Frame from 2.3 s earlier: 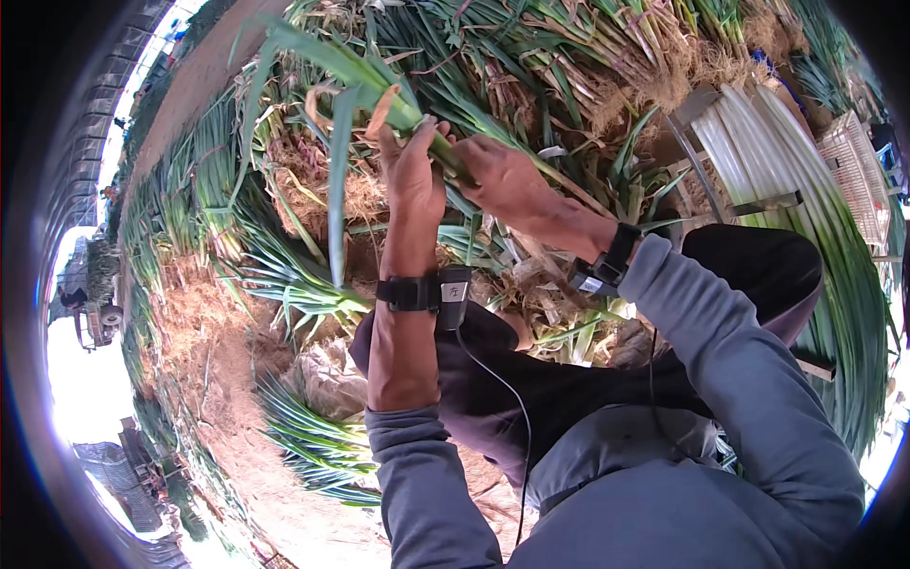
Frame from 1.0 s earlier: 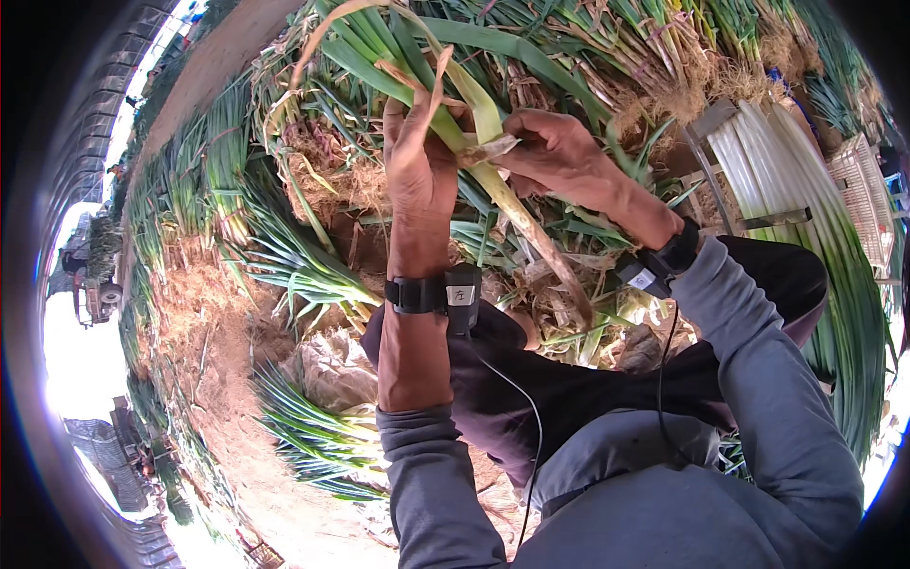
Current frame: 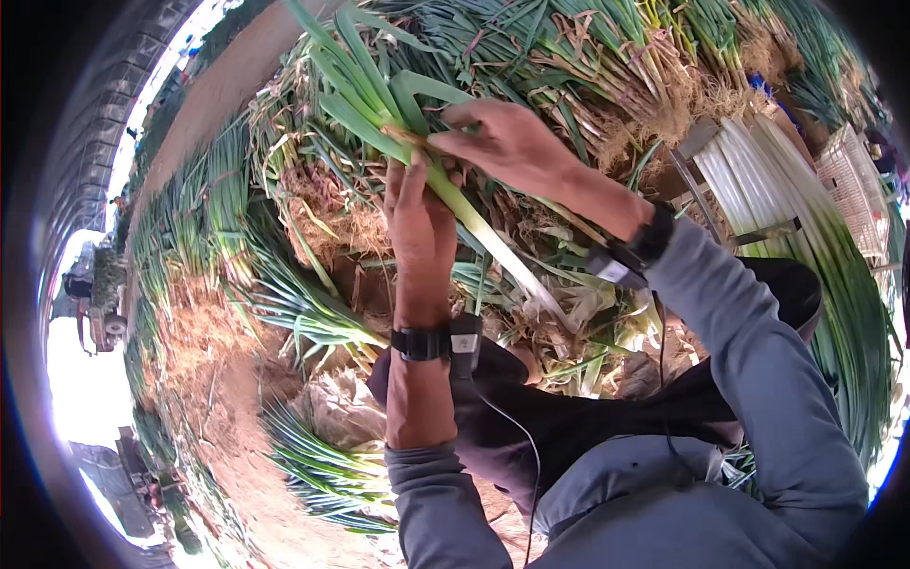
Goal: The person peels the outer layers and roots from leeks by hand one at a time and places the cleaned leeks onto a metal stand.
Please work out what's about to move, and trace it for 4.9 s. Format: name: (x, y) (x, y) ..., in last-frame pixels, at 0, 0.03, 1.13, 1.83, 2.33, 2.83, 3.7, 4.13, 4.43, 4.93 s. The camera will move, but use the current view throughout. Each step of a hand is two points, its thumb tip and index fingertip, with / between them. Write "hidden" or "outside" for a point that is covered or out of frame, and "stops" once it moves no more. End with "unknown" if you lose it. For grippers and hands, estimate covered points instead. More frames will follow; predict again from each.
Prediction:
leek with long white stalk: (444, 188) (452, 185) (436, 203) (454, 196) (450, 209) (445, 203) (442, 202) (403, 208) (381, 218) (385, 214)
left hand: (420, 157)/(418, 132) (425, 157)/(423, 131) (416, 169)/(399, 153) (402, 157)/(407, 147) (391, 161)/(407, 141) (383, 151)/(387, 134) (384, 150)/(360, 148) (305, 164)/(305, 154) (276, 169)/(301, 158) (262, 165)/(289, 154)
right hand: (455, 146)/(460, 128) (447, 146)/(452, 133) (599, 113)/(610, 115) (463, 215)/(461, 190) (433, 198)/(437, 183) (485, 223)/(493, 205) (472, 220)/(465, 204) (531, 228)/(520, 234) (589, 323)/(589, 315) (566, 302)/(563, 277)

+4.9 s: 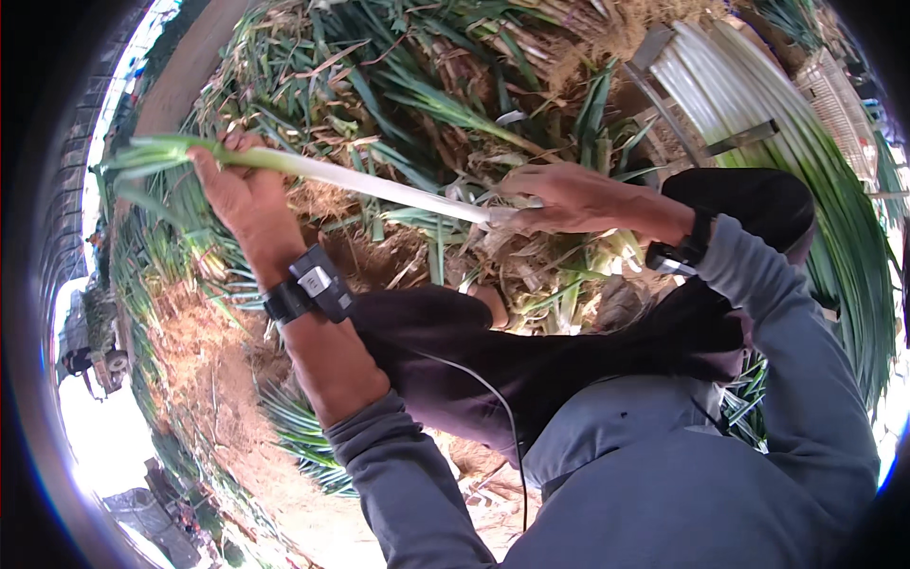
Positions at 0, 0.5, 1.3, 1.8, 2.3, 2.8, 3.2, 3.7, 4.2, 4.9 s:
leek with long white stalk: (306, 166) (334, 184) (331, 195) (334, 177) (338, 123) (324, 166) (346, 130) (480, 29) outside hidden
left hand: (189, 154)/(214, 136) (265, 176)/(259, 175) (280, 178)/(270, 167) (274, 171)/(259, 162) (261, 149)/(255, 144) (286, 160)/(286, 147) (269, 164)/(249, 172) (335, 53)/(364, 40) (406, 13)/outside (543, 26)/(533, 22)
right hand: (520, 226)/(516, 200) (478, 236)/(471, 240) (646, 288)/(648, 277) (645, 71)/(619, 88) (513, 160)/(496, 105) (576, 227)/(564, 234) (648, 247)/(607, 220) (456, 20)/(432, 44) outside unknown

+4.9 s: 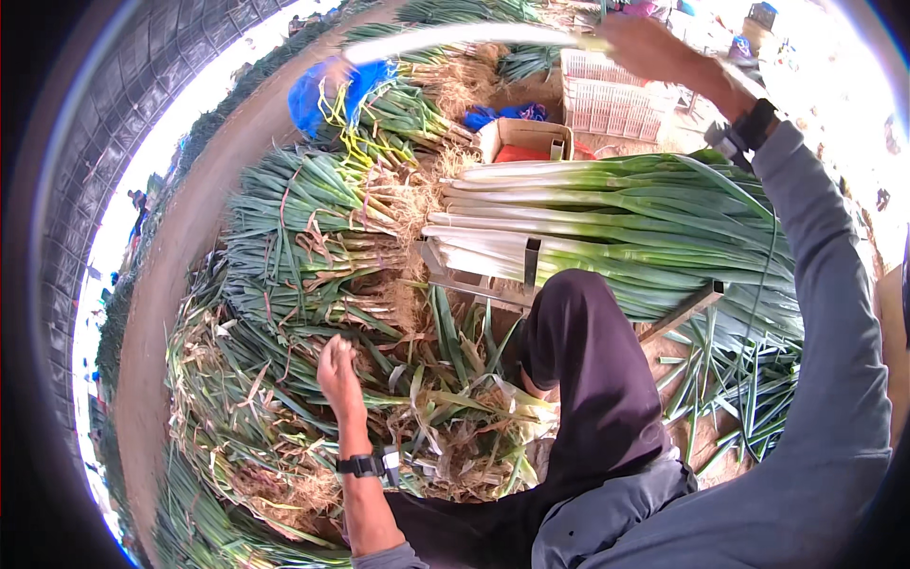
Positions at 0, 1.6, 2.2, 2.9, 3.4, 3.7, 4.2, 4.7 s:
leek with long white stalk: (547, 37) (567, 172) (561, 179) stops
left hand: (343, 341)/(340, 333) (519, 185)/(509, 172) (513, 192)/(501, 178) (472, 244)/(474, 233) (400, 331)/(405, 307) (476, 273)/(467, 252) (495, 292)/(488, 283) (486, 294)/(486, 274)
right hand: (612, 47)/(600, 33) (590, 183)/(595, 181) (591, 183)/(594, 179) (463, 73)/(437, 85) (347, 146)/(359, 170) unknown

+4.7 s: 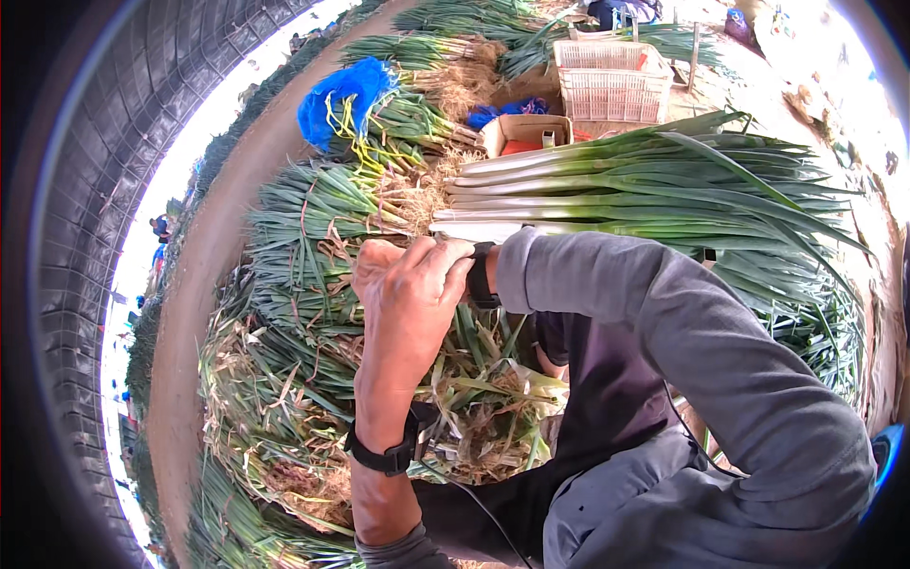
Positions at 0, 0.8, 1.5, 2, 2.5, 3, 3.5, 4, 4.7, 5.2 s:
leek with brownish stalk: hidden hidden hidden (415, 383) (410, 401) (358, 432) (340, 437) (351, 436) (327, 442) (322, 426)
left hand: (463, 266)/(462, 250) (454, 250)/(464, 230) (382, 316)/(375, 288) (319, 439)/(321, 426) (312, 462)/(320, 452) (280, 425)/(288, 411) (282, 426)/(295, 406) (285, 417)/(291, 398) (280, 440)/(286, 424) (283, 421)/(289, 401)

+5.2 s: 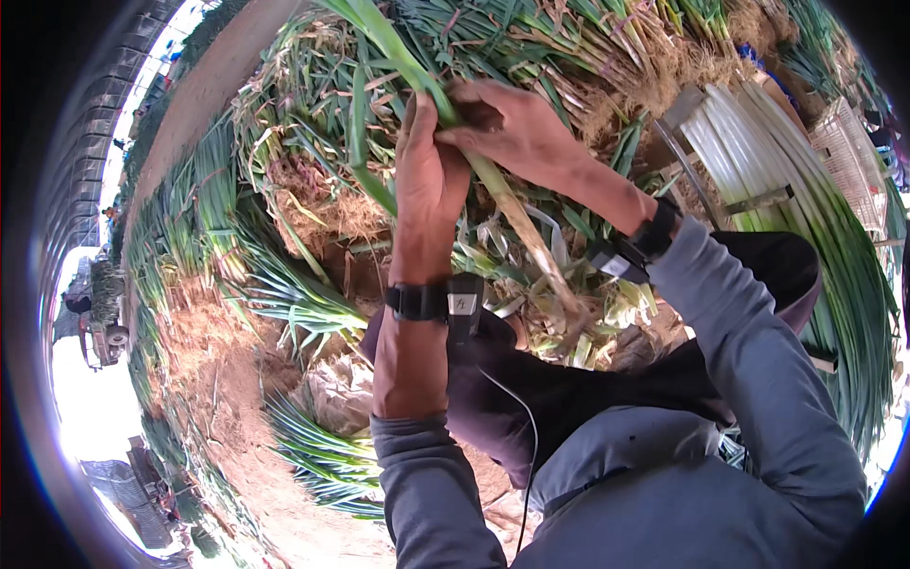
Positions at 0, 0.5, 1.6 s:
leek with brownish stalk: (462, 139) (438, 161) (459, 144)
left hand: (410, 94)/(437, 78) (384, 102)/(375, 92) (426, 96)/(407, 84)
right hand: (449, 138)/(453, 95) (467, 149)/(464, 147) (474, 176)/(477, 166)

